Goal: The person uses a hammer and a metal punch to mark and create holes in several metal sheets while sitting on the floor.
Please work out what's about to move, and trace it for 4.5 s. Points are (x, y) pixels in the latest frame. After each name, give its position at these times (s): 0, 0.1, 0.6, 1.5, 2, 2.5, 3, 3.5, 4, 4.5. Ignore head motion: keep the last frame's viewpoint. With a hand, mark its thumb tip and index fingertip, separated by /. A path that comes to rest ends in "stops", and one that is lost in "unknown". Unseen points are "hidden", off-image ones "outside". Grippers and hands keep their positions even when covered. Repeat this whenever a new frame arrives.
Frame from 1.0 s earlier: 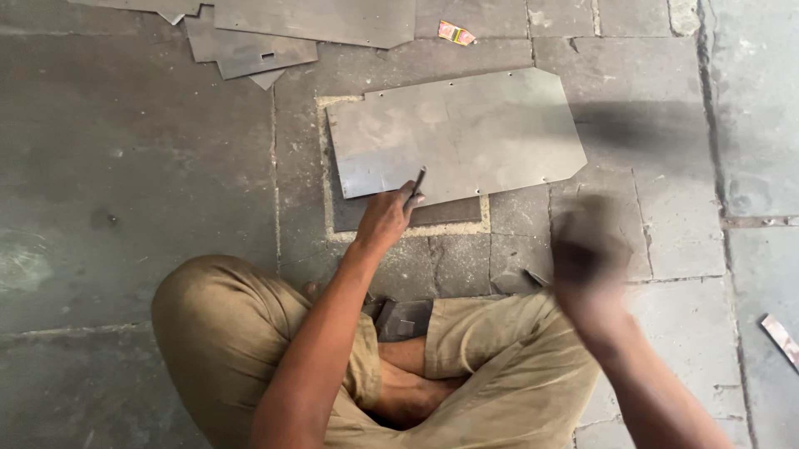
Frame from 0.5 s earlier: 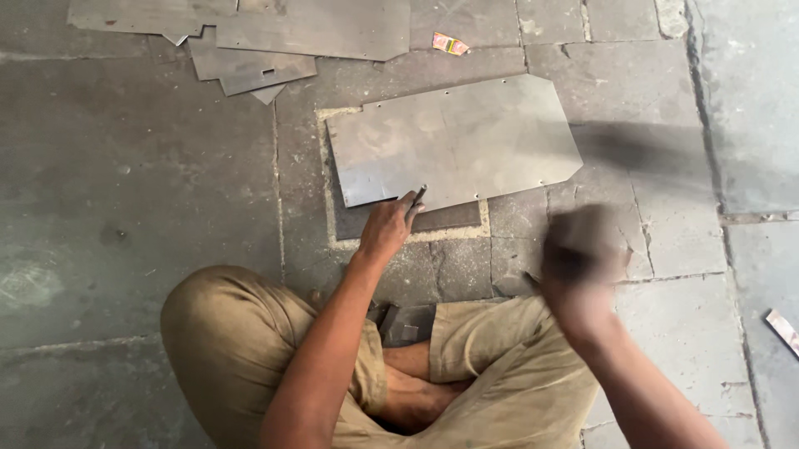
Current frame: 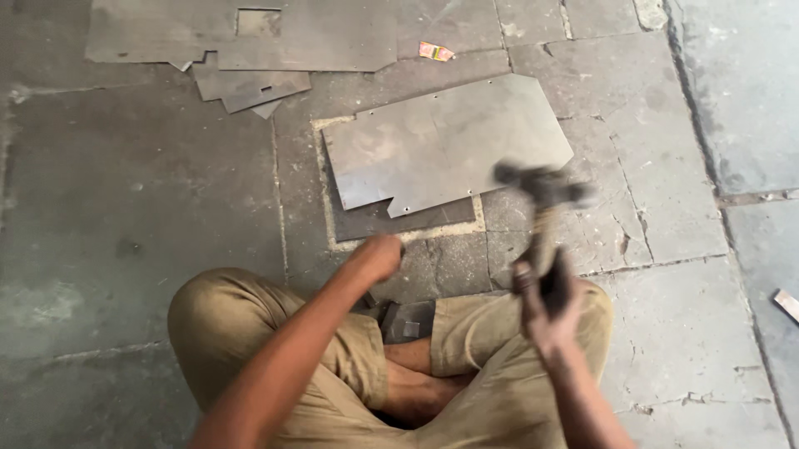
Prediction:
ball-peen hammer with wooden handle: (544, 224) (590, 198) (466, 192) (613, 191) (493, 206) (414, 211) (466, 218) (518, 211) (491, 209) (655, 161)
thin metal punch: (410, 239) (410, 246) (413, 282) stops
notched metal sheet with edge holes: (446, 143) (446, 143) (427, 132) (414, 138) (413, 138) (416, 137) (362, 151) (359, 154) (360, 158) (364, 203)
left hand: (396, 252)/(392, 251) (385, 260)/(378, 254) (340, 174)/(322, 174) (339, 183)/(298, 173) (337, 183)/(297, 173) (340, 181)/(301, 173) (268, 182)/(255, 177) (406, 190)/(384, 128) (407, 200)/(385, 136) (403, 246)/(389, 182)
right hand: (516, 266)/(523, 263) (539, 242)/(543, 235) (465, 240)/(477, 239) (514, 212)/(518, 214) (490, 242)/(504, 241) (430, 246)/(445, 243) (470, 260)/(485, 262) (526, 221)/(524, 229) (508, 235)/(525, 232) (535, 169)/(534, 168)

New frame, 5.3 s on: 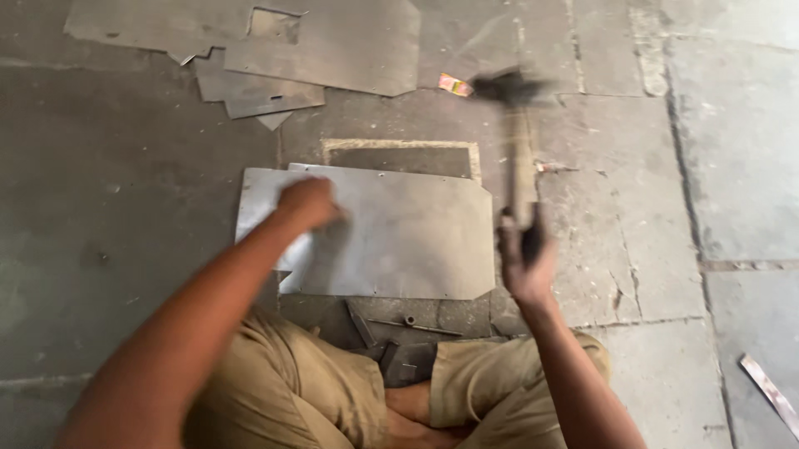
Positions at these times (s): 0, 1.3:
ball-peen hammer with wooden handle: (519, 162) (541, 225)
notched metal sheet with edge holes: (368, 232) (435, 245)
left hand: (344, 219)/(321, 204) (335, 234)/(311, 233)
right hand: (504, 220)/(509, 215) (463, 238)/(468, 231)

